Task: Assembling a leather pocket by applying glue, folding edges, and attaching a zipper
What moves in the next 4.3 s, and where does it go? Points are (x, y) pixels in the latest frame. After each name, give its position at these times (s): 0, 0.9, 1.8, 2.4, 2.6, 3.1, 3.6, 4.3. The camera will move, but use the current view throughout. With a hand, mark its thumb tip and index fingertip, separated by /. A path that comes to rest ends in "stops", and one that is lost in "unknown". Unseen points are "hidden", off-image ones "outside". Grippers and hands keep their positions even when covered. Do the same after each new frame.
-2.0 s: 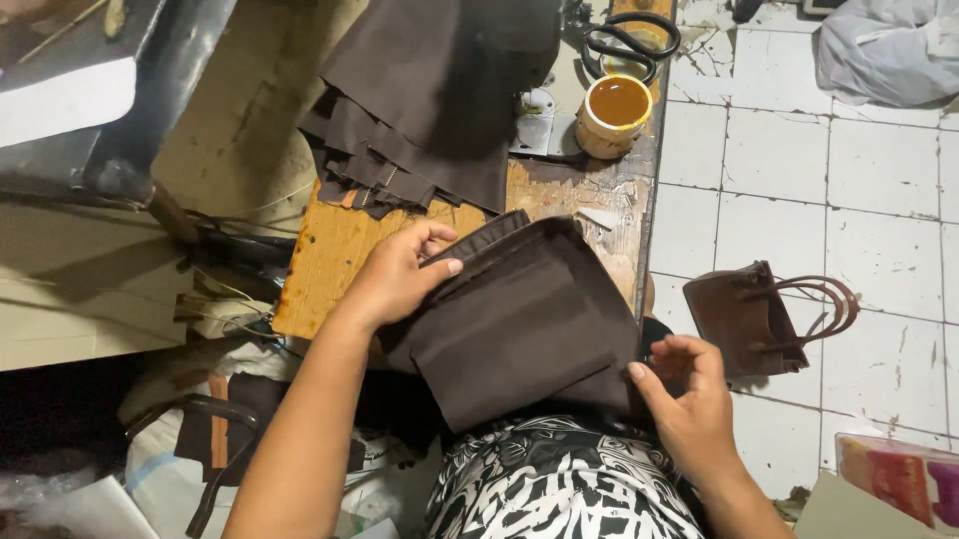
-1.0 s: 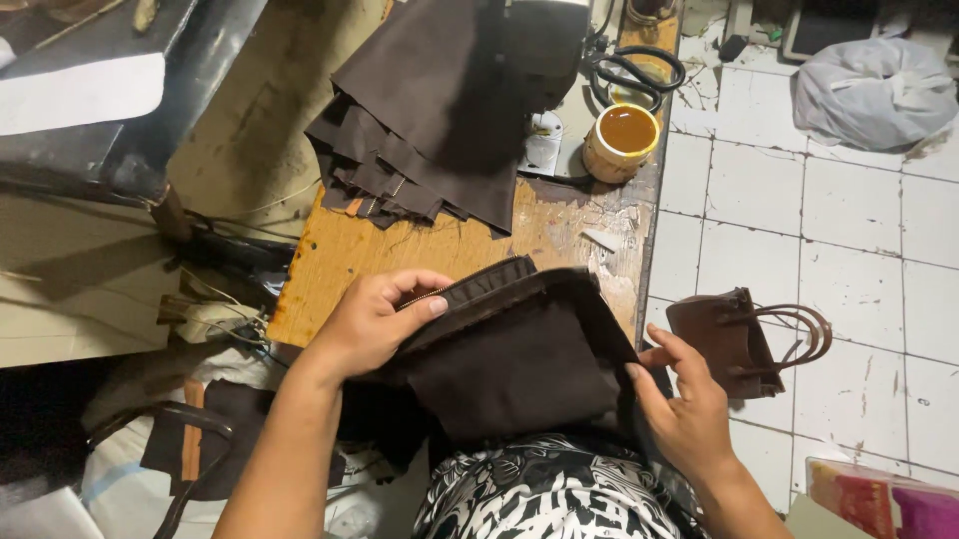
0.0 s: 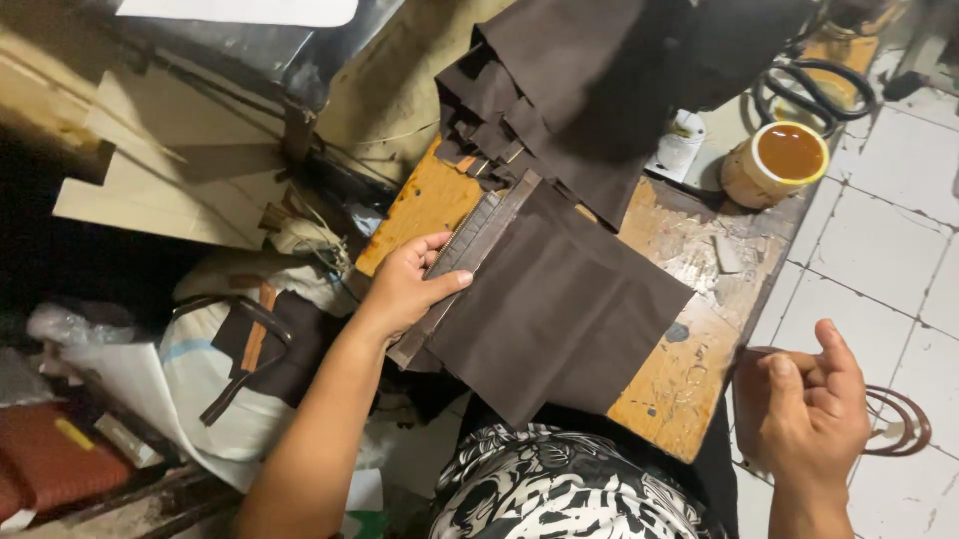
dark brown fabric pocket panel with leather trim: (539, 307) (225, 417) (227, 407) (186, 390) (174, 333) (270, 305) stops
small white glue spreader: hidden (429, 273) (526, 276) (601, 278) (681, 300) (652, 313) (615, 329) (697, 320)
left hand: (466, 277)/(451, 237) (171, 432)/(182, 431) (189, 419)/(191, 413) (159, 389)/(156, 387) (136, 347)/(136, 339) (327, 348)/(321, 333) (700, 415)/(712, 411) (680, 387)/(671, 380)
right hand: (784, 359)/(829, 328) (699, 334)/(724, 311) (420, 292)/(421, 272) (604, 294)/(604, 263) (675, 306)/(689, 282) (644, 327)/(628, 304) (697, 418)/(617, 337) (662, 380)/(692, 328)

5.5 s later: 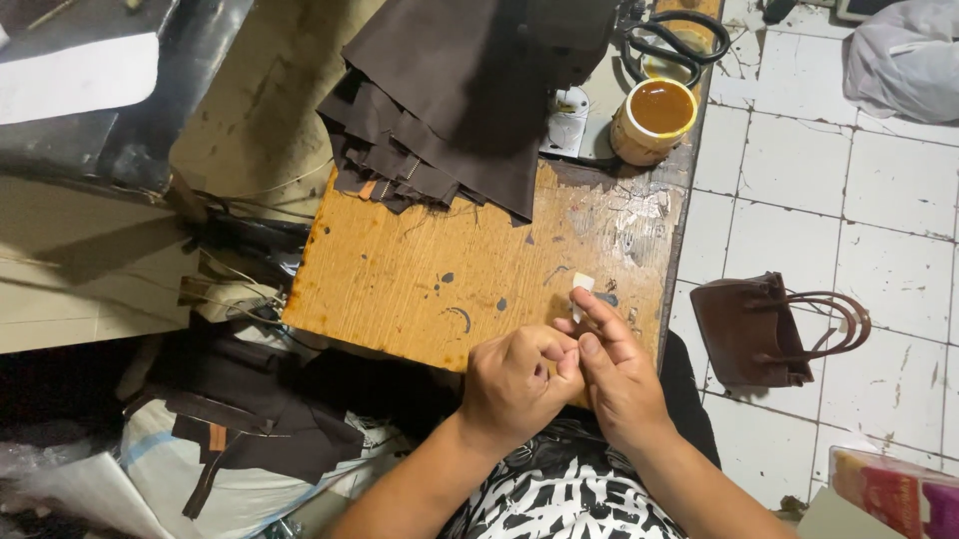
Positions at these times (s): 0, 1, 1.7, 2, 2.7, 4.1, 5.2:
small white glue spreader: (581, 287) (616, 286) (619, 291) (661, 260) (516, 282) hidden (566, 385)
dark brown fabric panel with zipper: (447, 87) (452, 63) (452, 121) (450, 274) outside outside (515, 340)
left hand: (568, 346)/(550, 351) (415, 131)/(395, 113) (322, 158)/(314, 152) (287, 276)/(288, 257) (301, 442)/(309, 419) (416, 523)/(432, 497) (396, 328)/(388, 314)
right hand: (584, 337)/(578, 295) (609, 339)/(611, 295) (608, 344)/(614, 300) (650, 309)/(652, 272) (598, 251)/(519, 285) (493, 431)/(431, 398) (597, 433)/(569, 399)

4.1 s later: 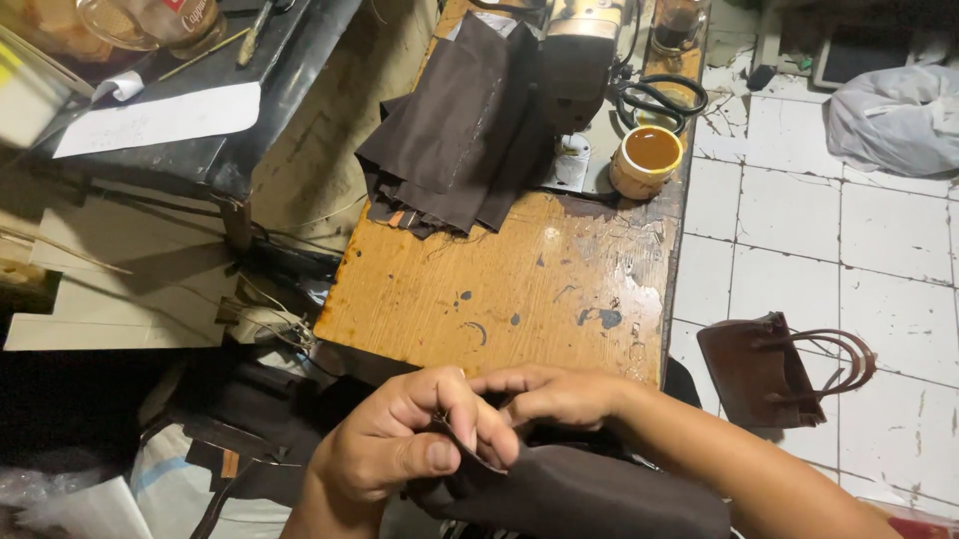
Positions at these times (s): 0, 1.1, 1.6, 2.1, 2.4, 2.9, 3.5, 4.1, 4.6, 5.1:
small white glue spreader: hidden (577, 378) (661, 361) (713, 305) (715, 265) (648, 223) (681, 265) (720, 313) (610, 250) (674, 157)
dark brown fabric panel with zipper: (577, 487) (541, 338) (553, 347) (556, 315) (537, 317) (526, 318) (546, 333) (552, 341) (561, 344) (552, 335)
left hand: (453, 457)/(465, 445) (419, 341)/(412, 328) (466, 309)/(466, 316) (452, 323)/(456, 307) (442, 320)/(454, 302) (447, 300)/(463, 288) (443, 308)/(470, 296) (493, 272)/(510, 268) (546, 302)/(550, 268) (459, 299)/(448, 264)
right hand: (510, 426)/(453, 397) (606, 421)/(579, 389) (656, 430)/(652, 374) (672, 337)/(703, 306) (656, 316)/(705, 265) (610, 292)/(638, 227) (626, 367)/(634, 322) (708, 337)/(713, 327) (609, 262)/(617, 245) (684, 159)/(683, 143)

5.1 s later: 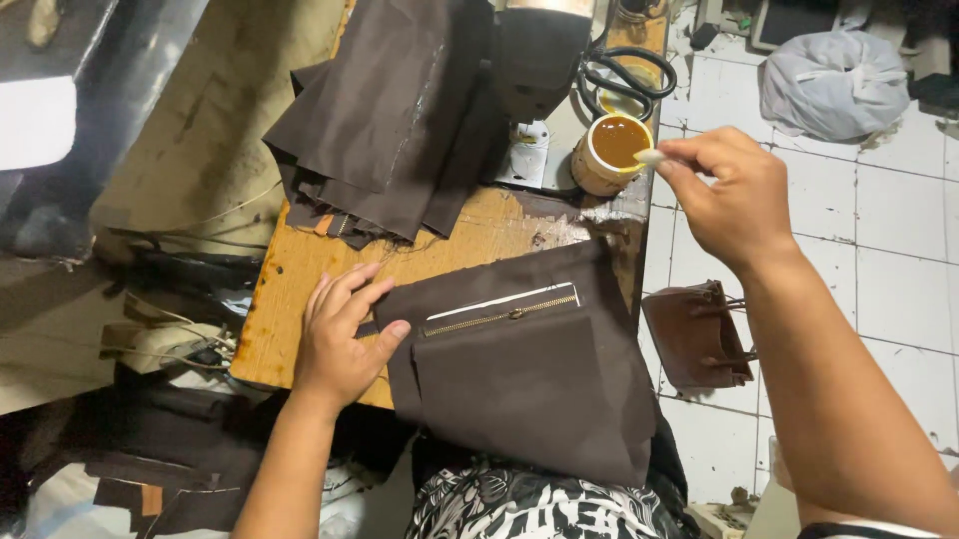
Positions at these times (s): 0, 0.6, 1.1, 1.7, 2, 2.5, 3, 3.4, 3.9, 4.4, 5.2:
small white glue spreader: (649, 157) (633, 138) (659, 157) (439, 311) (417, 319) (423, 315) (452, 307) (508, 279) (628, 142) (659, 158) (496, 297)
dark brown fabric panel with zipper: (517, 359) (520, 357) (515, 359) (505, 372) (503, 371) (496, 369) (499, 369) (504, 364) (512, 360) (518, 357) (508, 361)
left hand: (408, 325)/(393, 283) (411, 333)/(403, 289) (398, 332)/(394, 289) (405, 349)/(403, 301) stops
right hand: (660, 160)/(661, 142) (645, 136)/(640, 126) (673, 159)/(674, 154) (456, 313)/(451, 303) (430, 321)/(427, 313) (435, 318)/(440, 309) (462, 311)/(470, 305) (517, 291)/(522, 278) (636, 141)/(637, 139) (669, 157)/(674, 154) (511, 301)/(506, 291)

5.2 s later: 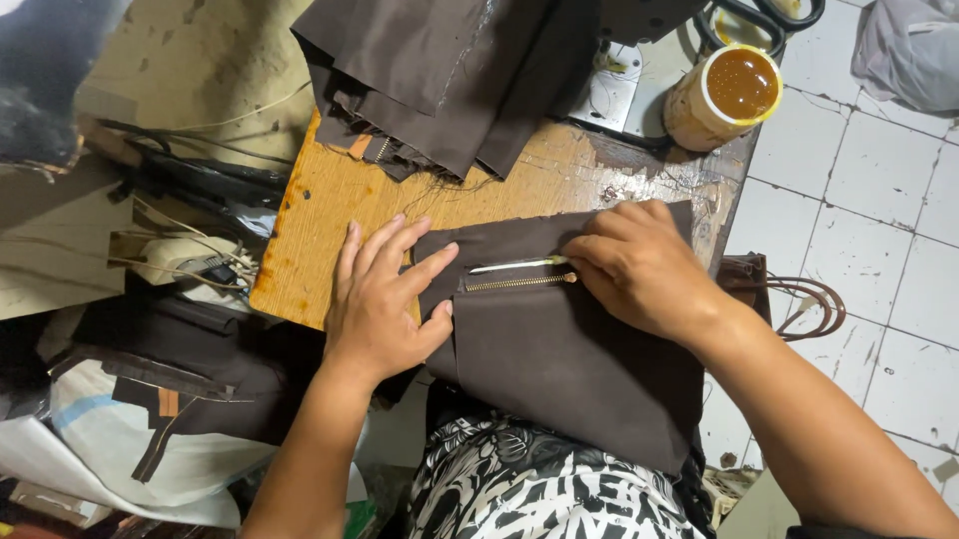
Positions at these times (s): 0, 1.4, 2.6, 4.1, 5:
small white glue spreader: (557, 259) (757, 128) (689, 215) (653, 250) hidden
right hand: (574, 266)/(571, 255) (764, 130)/(762, 120) (693, 223)/(682, 208) (652, 262)/(664, 249) (479, 276)/(492, 274)

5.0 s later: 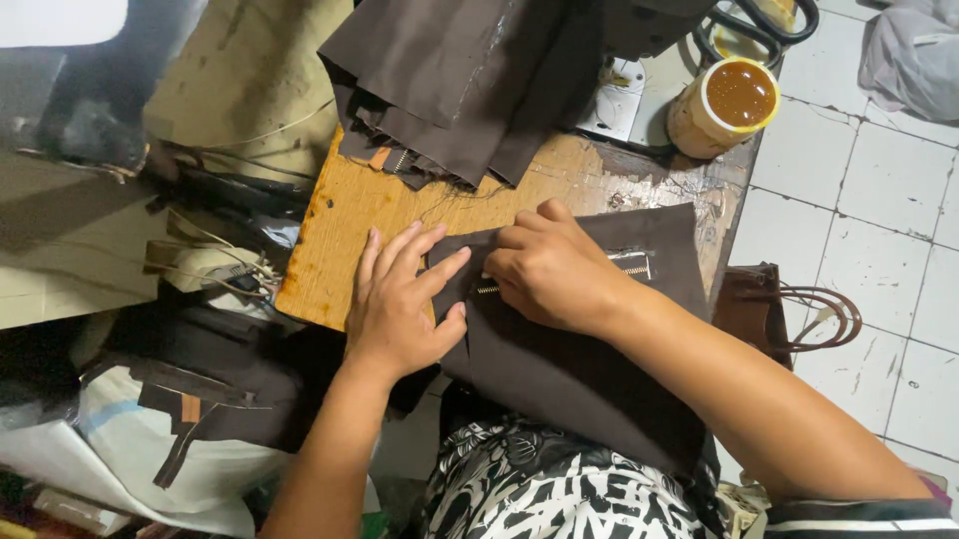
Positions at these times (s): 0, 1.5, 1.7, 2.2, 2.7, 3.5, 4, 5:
small white glue spreader: hidden (785, 186) (766, 181) (759, 184) stops
left hand: (459, 309)/(469, 252) (460, 307)/(460, 252) (461, 307)/(461, 254) (462, 308)/(461, 256) (460, 308)/(460, 255) (458, 310)/(458, 259) (452, 307)/(453, 261) (559, 494)/(517, 438)
right hand: (495, 279)/(507, 277) (774, 200)/(795, 182) (759, 195)/(781, 174) (752, 191)/(777, 174) (763, 211)/(812, 174) (770, 243)/(821, 196) outside (674, 474)/(658, 442)

